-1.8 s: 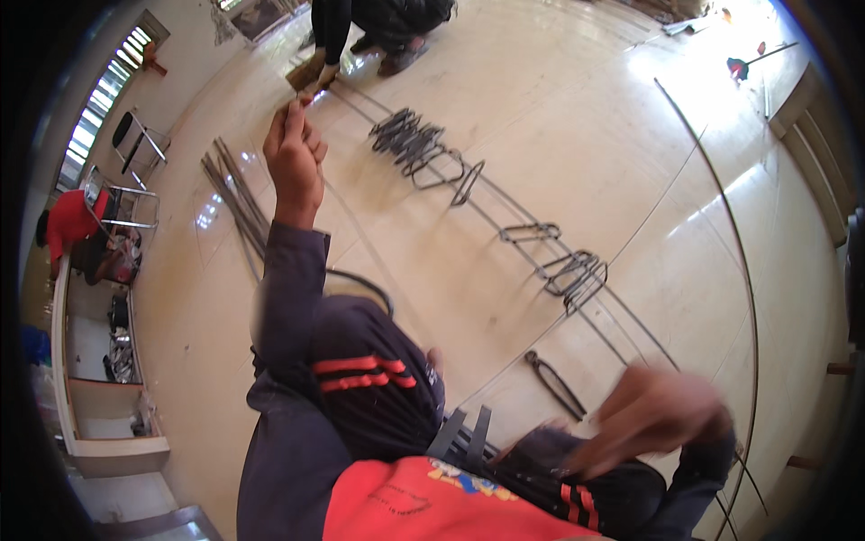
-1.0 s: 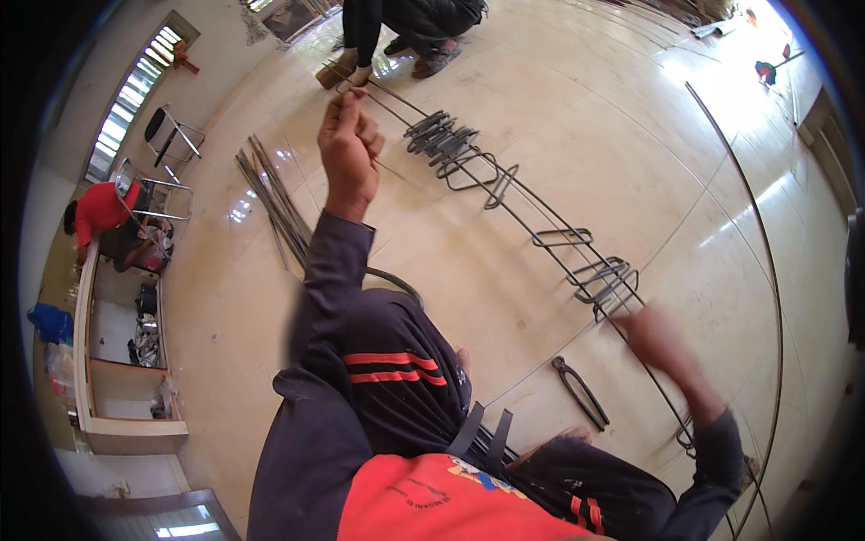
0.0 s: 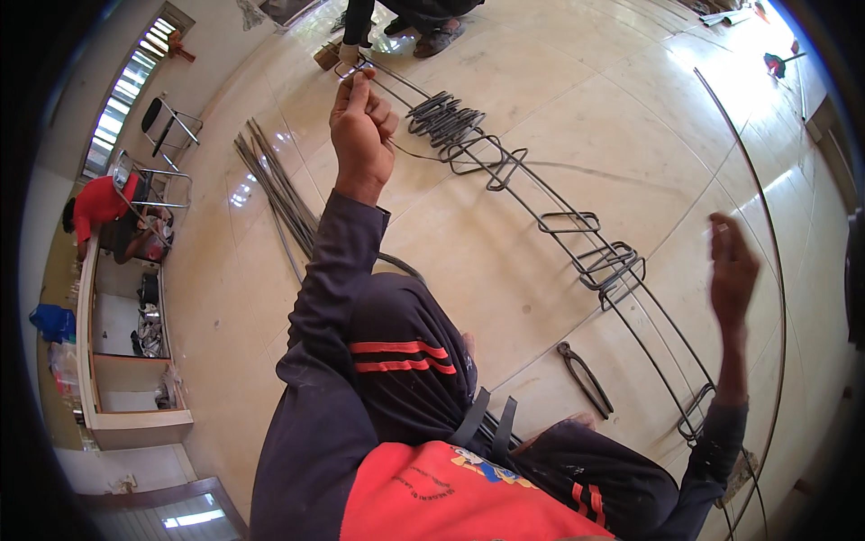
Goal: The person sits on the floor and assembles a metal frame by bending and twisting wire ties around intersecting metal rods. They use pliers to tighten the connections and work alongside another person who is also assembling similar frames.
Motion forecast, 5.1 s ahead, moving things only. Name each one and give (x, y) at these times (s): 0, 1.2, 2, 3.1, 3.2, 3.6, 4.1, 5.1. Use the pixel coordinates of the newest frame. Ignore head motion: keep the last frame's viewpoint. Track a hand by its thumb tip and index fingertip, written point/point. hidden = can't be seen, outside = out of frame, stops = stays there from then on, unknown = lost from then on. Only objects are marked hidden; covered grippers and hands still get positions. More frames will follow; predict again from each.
thin tie wire: (432, 160) (442, 156) (425, 181) (542, 196) (521, 188) (487, 181) (424, 223) (374, 230)
left hand: (358, 75)/(370, 71) (382, 62)/(399, 63) (392, 74)/(407, 76) (565, 214)/(574, 199) (528, 189)/(534, 170) (475, 176)/(490, 159) (360, 189)/(369, 176) (335, 172)/(340, 167)
right hand: (720, 229)/(714, 218) (737, 257)/(726, 229) (595, 368)/(571, 360) (604, 262)/(599, 246) (610, 274)/(605, 257) (606, 275)/(593, 247) (613, 299)/(599, 283) (683, 266)/(679, 279)

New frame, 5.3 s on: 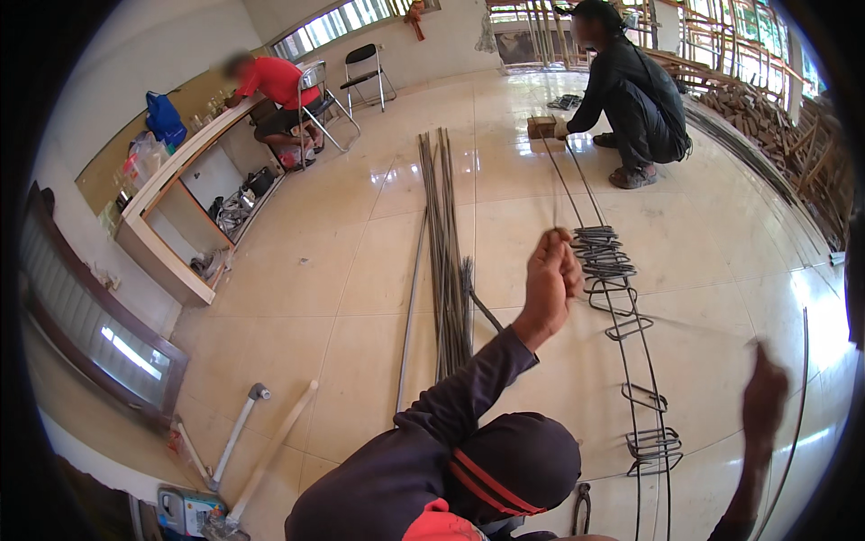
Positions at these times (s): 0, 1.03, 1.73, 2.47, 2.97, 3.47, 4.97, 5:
thin tie wire: (584, 300) (592, 307) (550, 361) (609, 330) (637, 324) (640, 347) (603, 332) (605, 333)
left hand: (558, 236)/(568, 238) (561, 221)/(570, 222) (545, 298)/(553, 303) (627, 280)/(637, 291) (643, 272)/(654, 281) (649, 283)/(659, 295) (595, 268)/(605, 271) (598, 270)/(608, 273)
right hand: (747, 380)/(745, 361) (730, 497)/(730, 488) (588, 494)/(580, 483) (608, 496)/(597, 496) (701, 460)/(699, 451) (741, 441)/(739, 430) (658, 516)/(660, 507) (700, 494)/(705, 480)

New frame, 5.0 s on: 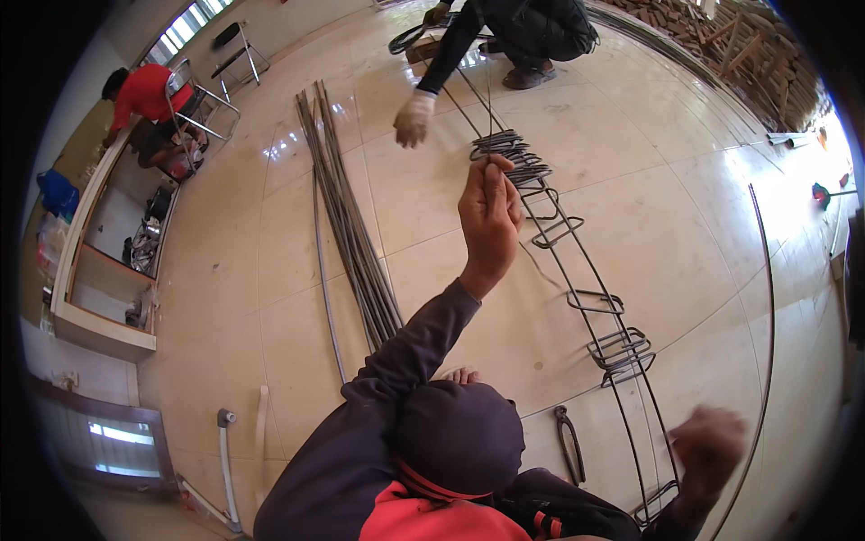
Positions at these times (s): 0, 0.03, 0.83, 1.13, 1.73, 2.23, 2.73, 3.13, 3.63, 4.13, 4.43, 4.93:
thin tie wire: (524, 248) (528, 248) (496, 220) (487, 238) (483, 265) (499, 247) (521, 251) (517, 259) (488, 239) (506, 272) (491, 262) (512, 297)
left hand: (497, 170)/(511, 171) (501, 172)/(516, 172) (420, 159)/(434, 152) (435, 170)/(444, 171) (446, 184)/(454, 185) (471, 182)/(480, 185) (480, 179)/(489, 182) (497, 187)/(504, 189) (462, 180)/(469, 181) (466, 201)/(473, 202) (460, 201)/(468, 202) (464, 223)/(470, 222)
right hand: (647, 452)/(647, 441) (691, 420)/(694, 404) (698, 342)/(702, 334) (590, 429)/(578, 424) (585, 458)/(575, 455) (601, 477)/(590, 471) (584, 470)/(577, 470) (589, 423)/(587, 416) (605, 391)/(594, 384) (693, 357)/(692, 348) (620, 385)/(615, 375) (666, 347)/(661, 342)

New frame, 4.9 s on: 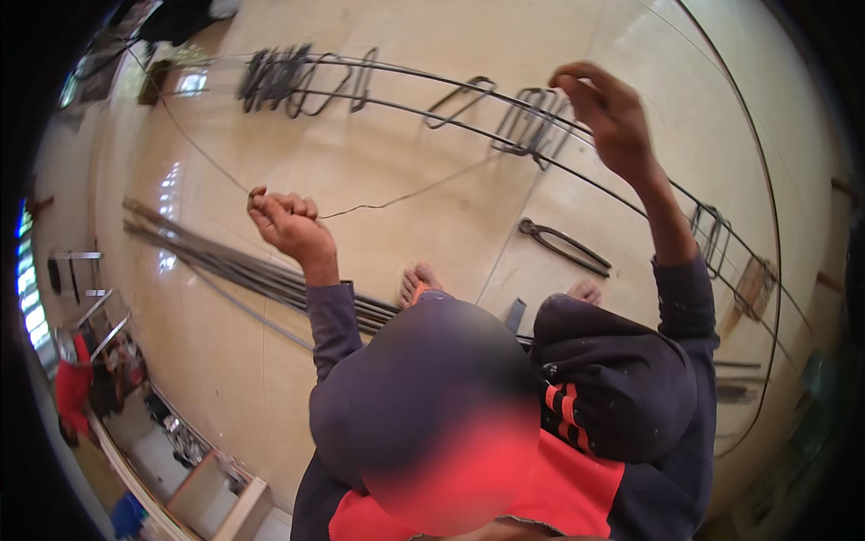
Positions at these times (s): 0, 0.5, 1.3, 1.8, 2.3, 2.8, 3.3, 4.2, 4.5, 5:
thin tie wire: (345, 211) (347, 235) (281, 260) (91, 426) hidden hidden hidden hidden hidden hidden
black pincer pliers: (564, 245) (550, 241) (571, 250) (510, 183) hidden hidden hidden (67, 216) (55, 257) (47, 251)
left hand: (259, 194)/(265, 185) (300, 203)/(309, 194) (244, 248)/(255, 240) (90, 424)/(98, 416) unknown
right hand: (564, 97)/(554, 96) (547, 248)/(548, 247) (574, 258)/(572, 247) (726, 318)/(729, 302) unknown

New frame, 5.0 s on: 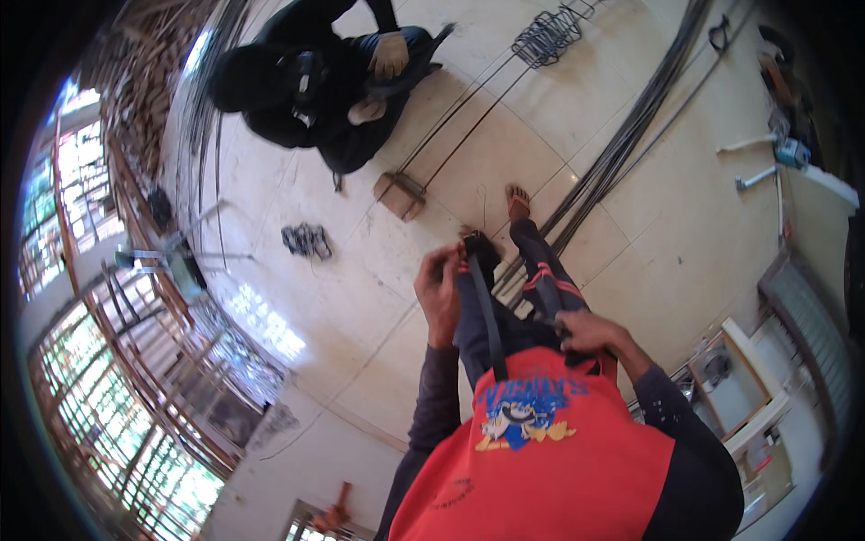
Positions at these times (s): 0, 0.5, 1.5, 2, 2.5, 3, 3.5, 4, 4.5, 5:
thin tie wire: (439, 264) (449, 212) (477, 200) (450, 233) (423, 264) (419, 283) (404, 288) (410, 295) (424, 259) (420, 252)
black pincer pliers: (568, 338) (567, 263) (523, 157) (510, 155) (508, 167) (487, 207) stops
left hand: (454, 257)/(458, 251) (455, 210)/(457, 209) (424, 234)/(419, 230) (408, 264)/(408, 259) (406, 278)/(409, 272) (406, 288)/(406, 283) (380, 311)/(374, 307) (380, 346)/(372, 342) (408, 285)/(410, 277) (389, 280)/(385, 276)
right hand: (563, 349)/(561, 333) (560, 241)/(561, 247) (520, 162)/(526, 151) (507, 157)/(510, 144) (508, 156)/(510, 144) (474, 159)/(472, 148) (467, 247)/(464, 245) (449, 223)/(449, 224) (473, 151)/(461, 151) (468, 194)/(470, 189)

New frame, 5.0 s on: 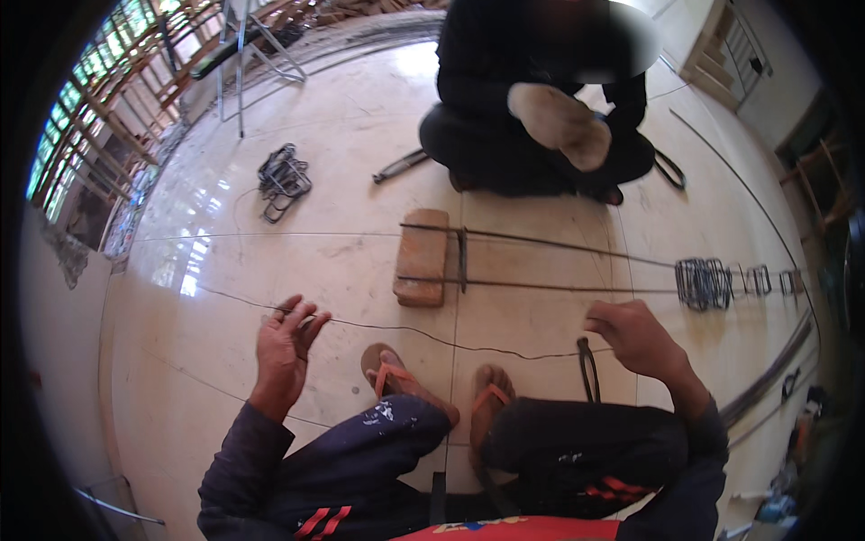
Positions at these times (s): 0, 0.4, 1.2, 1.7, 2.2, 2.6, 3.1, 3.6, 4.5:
thin tie wire: (406, 329) (370, 335) (491, 341) (421, 344) (412, 307) (518, 356) (449, 395) (400, 357) (416, 362)
left hand: (297, 306)/(300, 297) (270, 302)/(245, 279) (410, 385)/(412, 383) (366, 351)/(356, 352) (372, 349)/(380, 342) (452, 417)/(459, 411) (407, 402)/(407, 396) (382, 365)/(388, 357) (382, 360)/(389, 352)
right hand: (592, 325)/(597, 323) (547, 385)/(550, 367) (726, 205)/(702, 201) (532, 370)/(542, 355) (580, 272)/(568, 282) (644, 231)/(621, 230) (525, 397)/(528, 375) (505, 387)/(501, 376) (497, 381)/(501, 384)

